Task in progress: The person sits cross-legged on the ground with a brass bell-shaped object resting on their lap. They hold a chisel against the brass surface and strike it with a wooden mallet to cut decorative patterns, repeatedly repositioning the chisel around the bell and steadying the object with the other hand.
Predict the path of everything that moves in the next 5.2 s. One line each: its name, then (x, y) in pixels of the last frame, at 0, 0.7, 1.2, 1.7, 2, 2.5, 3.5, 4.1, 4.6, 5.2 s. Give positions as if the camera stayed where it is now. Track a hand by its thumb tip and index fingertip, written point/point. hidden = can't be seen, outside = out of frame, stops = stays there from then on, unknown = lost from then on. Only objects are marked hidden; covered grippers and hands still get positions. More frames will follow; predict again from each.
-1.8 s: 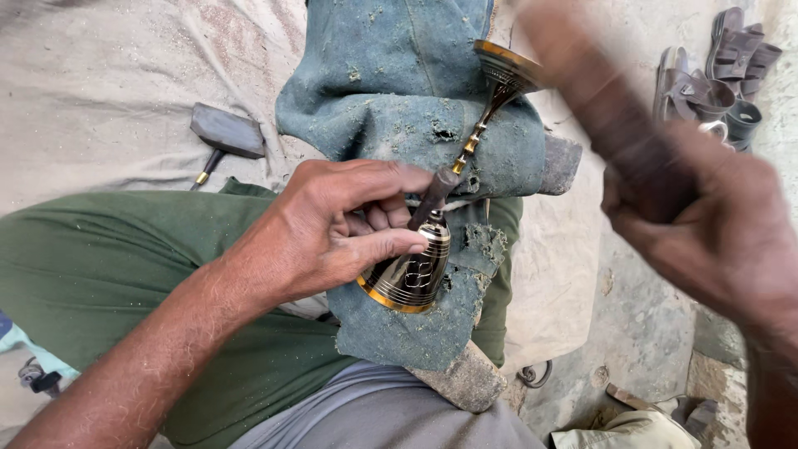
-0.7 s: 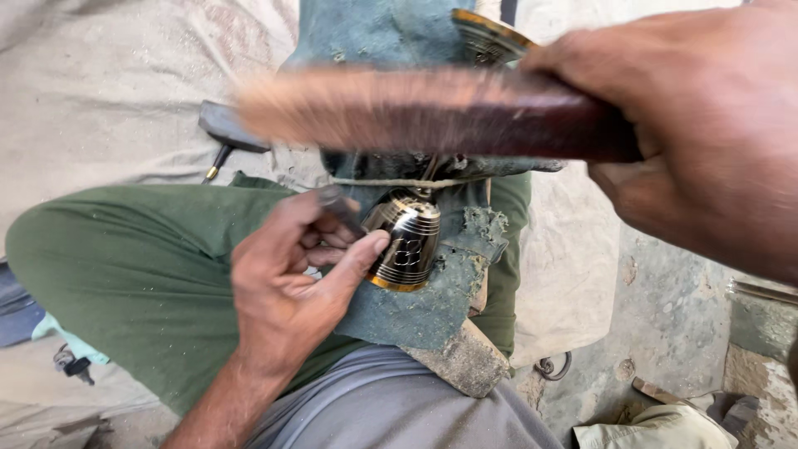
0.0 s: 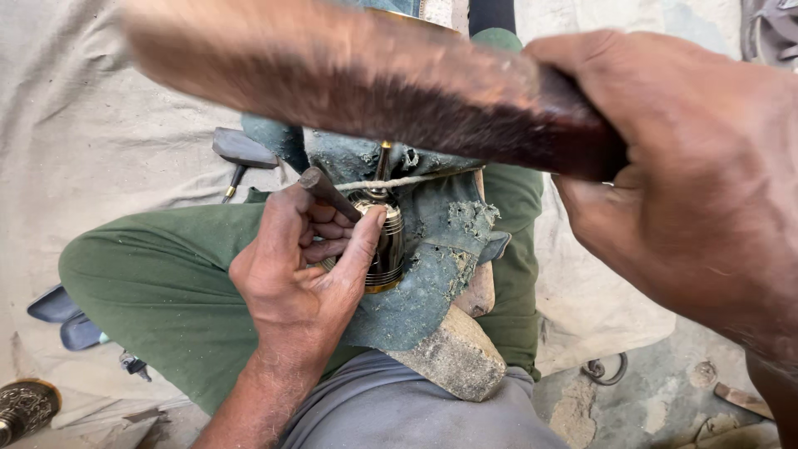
wooden mallet stick: (380, 85) (506, 139) (590, 155) (521, 250) (551, 280) (405, 222) (442, 195) (568, 195) (614, 141) (521, 170)
steel chisel: (332, 197) (406, 195) (446, 204) (472, 236) (476, 275) (322, 262) (265, 249) (377, 182) (420, 170) (419, 187)
black and gold brass goblet: (380, 203) (380, 203) (380, 203) (380, 203) (380, 203) (367, 241) (377, 211) stops
left hand: (377, 214)/(332, 190) (408, 232)/(399, 184) (421, 249)/(432, 202) (394, 261)/(447, 231) (428, 273)/(464, 252) (315, 268)/(314, 243) (298, 260)/(292, 235) (379, 227)/(374, 172) (406, 221)/(414, 150) (407, 228)/(414, 172)
right hand: (554, 138)/(540, 65) (581, 195)/(569, 150) (557, 243)/(563, 213) (530, 288)/(540, 273) (515, 296)/(527, 287) (443, 299)/(417, 250) (452, 290)/(433, 228) (512, 297)/(537, 226) (543, 243)/(562, 212) (563, 240)/(584, 210)

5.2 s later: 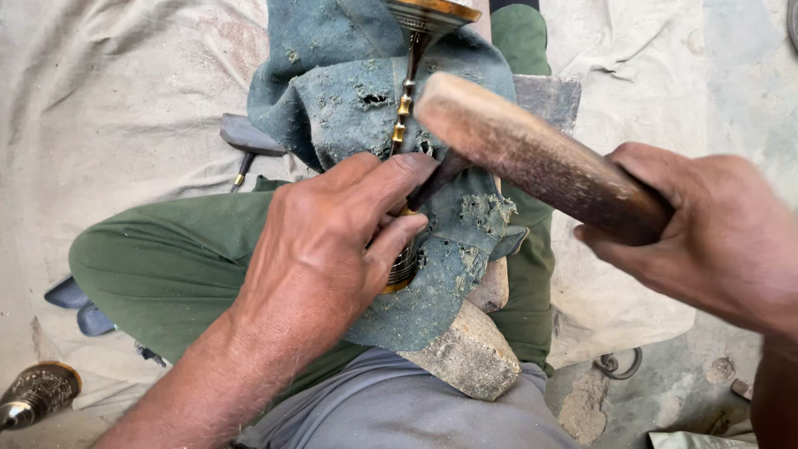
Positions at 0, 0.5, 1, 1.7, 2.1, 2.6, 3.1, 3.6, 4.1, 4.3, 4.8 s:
wooden mallet stick: (542, 160) (619, 259) (629, 260) (468, 32) (354, 125) (670, 83) (614, 215) (572, 252) (620, 96) (569, 111) (446, 113)
steel chisel: (435, 182) (482, 232) (438, 180) (323, 185) (325, 206) (399, 181) (475, 223) (476, 254) (385, 158) (398, 168) (344, 186)
left hand: (422, 226)/(430, 166) (429, 241)/(471, 223) (412, 222)/(446, 180) (373, 215)/(329, 196) (378, 217)/(328, 213) (406, 231)/(387, 177) (421, 243)/(451, 218) (413, 256)/(460, 240) (390, 219)/(380, 147) (396, 222)/(385, 151) (374, 224)/(341, 184)
right hand: (586, 236)/(610, 204) (534, 298)/(553, 290) (532, 293)/(545, 280) (552, 113)/(517, 32) (501, 127)/(437, 57) (627, 185)/(626, 110) (577, 257)/(594, 253) (542, 273)/(561, 268) (591, 221)/(613, 156) (626, 186)/(641, 106) (512, 106)/(458, 12)

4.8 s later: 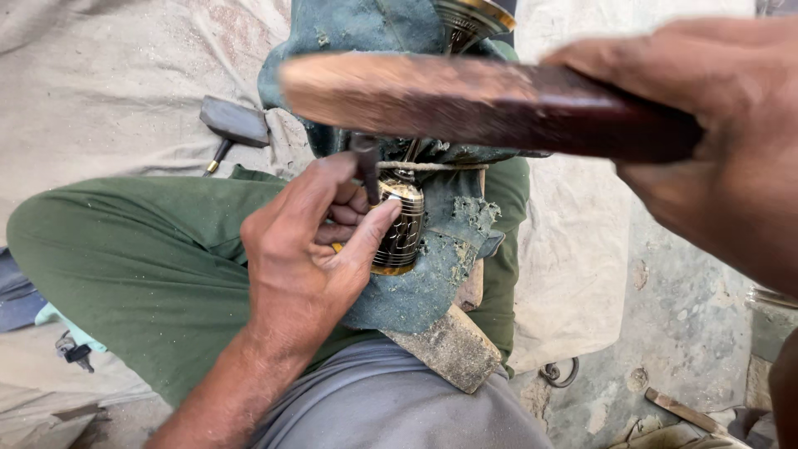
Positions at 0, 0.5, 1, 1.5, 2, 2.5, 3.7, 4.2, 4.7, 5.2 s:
wooden mallet stick: (486, 106) (361, 104) (592, 64) (576, 87) (589, 223) (536, 285) (365, 108) (321, 207) (707, 132) (414, 242)
steel chisel: (368, 168) (332, 202) (336, 214) (411, 187) (478, 213) (484, 265) (338, 216) (338, 222) (338, 230) (378, 220)
left hand: (391, 207)/(366, 165) (381, 209)/(340, 210) (386, 217)/(348, 212) (419, 226)/(403, 183) (434, 235)/(456, 211) (432, 248)/(457, 244) (382, 225)/(348, 229) (374, 233)/(339, 234) (385, 231)/(355, 231) (385, 236)/(354, 222)
right hand: (541, 107)/(514, 23) (532, 143)/(524, 65) (552, 175)/(601, 75) (588, 188)/(630, 170) (556, 284)/(568, 268) (509, 305)/(525, 298) (573, 173)/(526, 101) (636, 221)/(574, 125) (601, 245)/(645, 62) (579, 219)/(542, 122)

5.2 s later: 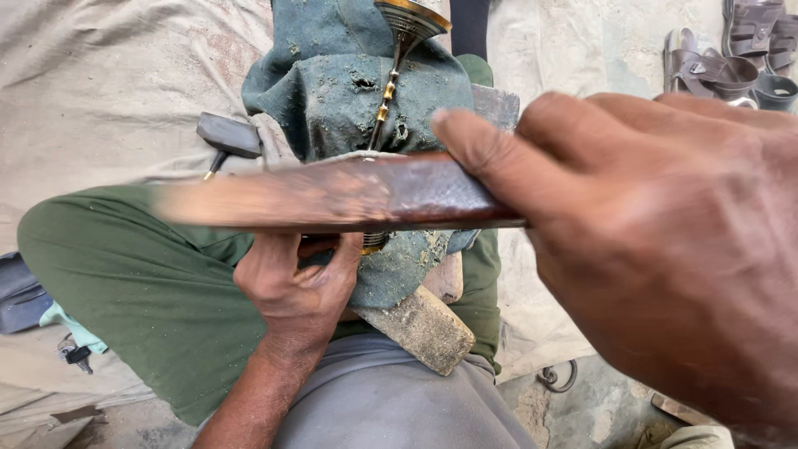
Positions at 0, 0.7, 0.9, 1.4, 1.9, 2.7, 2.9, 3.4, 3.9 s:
wooden mallet stick: (349, 195) (507, 177) (513, 208) (493, 224) (374, 131) (611, 226) (551, 234) (587, 248) (606, 165)
steel chisel: (343, 202) (393, 187) (419, 193) (339, 204) (322, 201) (418, 198) (441, 212) (436, 221) (354, 177)
black and gold brass goblet: (375, 140) (375, 140) (375, 140) (375, 140) (347, 172) (368, 140) stops
left hand: (353, 219)/(323, 205) (390, 217)/(384, 181) (400, 225)/(408, 189) (363, 221)/(362, 186) (315, 226)/(312, 195) (392, 231)/(422, 181) (392, 222)/(433, 203) (386, 220)/(438, 215) (370, 212)/(360, 167)
right hand: (490, 172)/(440, 87) (563, 227)/(567, 170) (536, 260)/(550, 214) (469, 280)/(484, 261) (361, 215)/(387, 171) (494, 287)/(527, 237) (486, 288)/(505, 272) (500, 283)/(513, 274) (521, 250)/(535, 231)

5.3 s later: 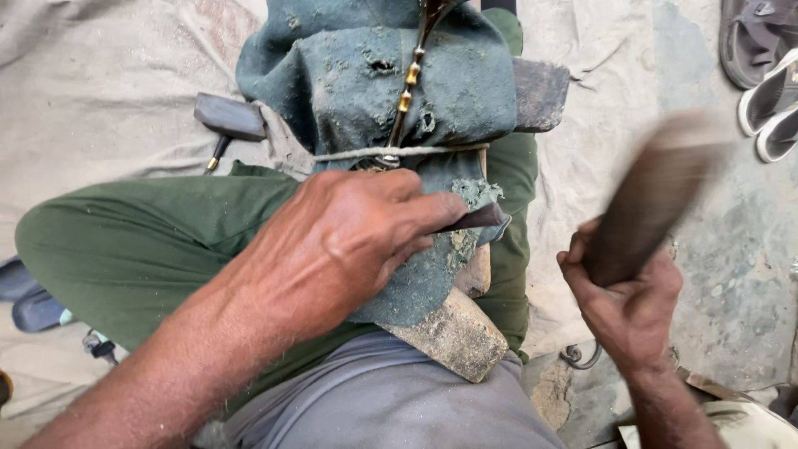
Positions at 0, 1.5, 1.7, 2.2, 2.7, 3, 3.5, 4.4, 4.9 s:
wooden mallet stick: (648, 200) (534, 192) (720, 154) (382, 86) (531, 116) (533, 172) (585, 247) (419, 202) (659, 210)
steel chisel: (471, 220) (432, 192) (358, 198) (350, 209) (410, 192) (441, 191) (478, 227) (326, 201) (457, 202)
black and gold brass goblet: (390, 157) (390, 157) (390, 157) (390, 157) (390, 157) (390, 157) (390, 157) (370, 218) (392, 126)
left hand: (426, 237)/(452, 211) (415, 223)/(424, 177) (396, 216)/(368, 178) (389, 217)/(352, 199) (415, 224)/(407, 187) (426, 229)/(432, 188) (427, 241)/(454, 225) (332, 227)/(331, 176) (422, 231)/(460, 182)
right hand: (570, 255)/(584, 238) (565, 238)/(571, 208) (602, 211)/(616, 182) (600, 148)/(607, 82) (602, 178)/(605, 156) (592, 211)/(593, 188) (530, 281)/(541, 264) (455, 271)/(455, 236) (537, 297)/(560, 264)

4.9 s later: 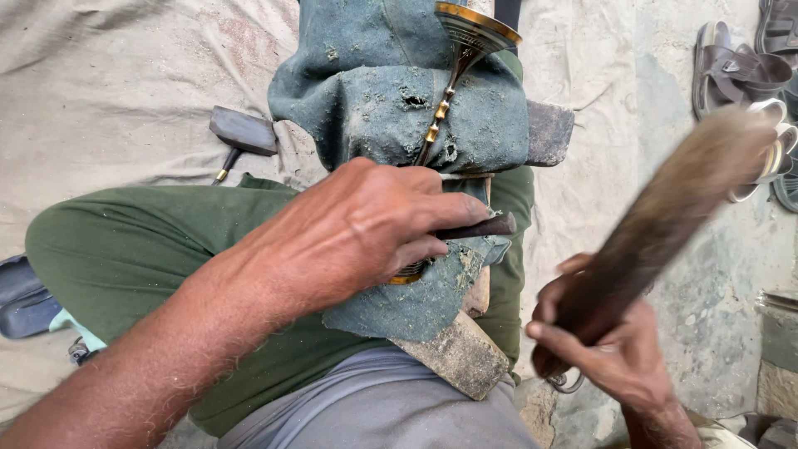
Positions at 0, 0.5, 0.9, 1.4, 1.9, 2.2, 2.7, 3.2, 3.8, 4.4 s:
wooden mallet stick: (648, 243) (568, 263) (696, 209) (755, 85) (302, 105) (332, 100) (660, 91) (517, 99) (379, 67) (698, 53)
steel chisel: (476, 228) (478, 240) (445, 202) (346, 204) (340, 216) (361, 206) (435, 189) (353, 171) (353, 200) (357, 177)
left hand: (442, 253)/(480, 211) (435, 255)/(489, 224) (427, 238)/(439, 188) (387, 222)/(358, 199) (386, 222)/(346, 216) (396, 222)/(361, 208) (429, 224)/(420, 176) (391, 203)/(363, 172) (394, 211)/(358, 211) (399, 198)/(360, 195)
right hand: (537, 319)/(559, 289) (542, 308)/(562, 294) (587, 258)/(614, 223) (590, 198)/(585, 106) (511, 138)/(447, 11) (530, 149)/(464, 40) (628, 210)/(629, 146) (612, 159)/(610, 87) (535, 129)/(490, 37) (607, 129)/(617, 98)

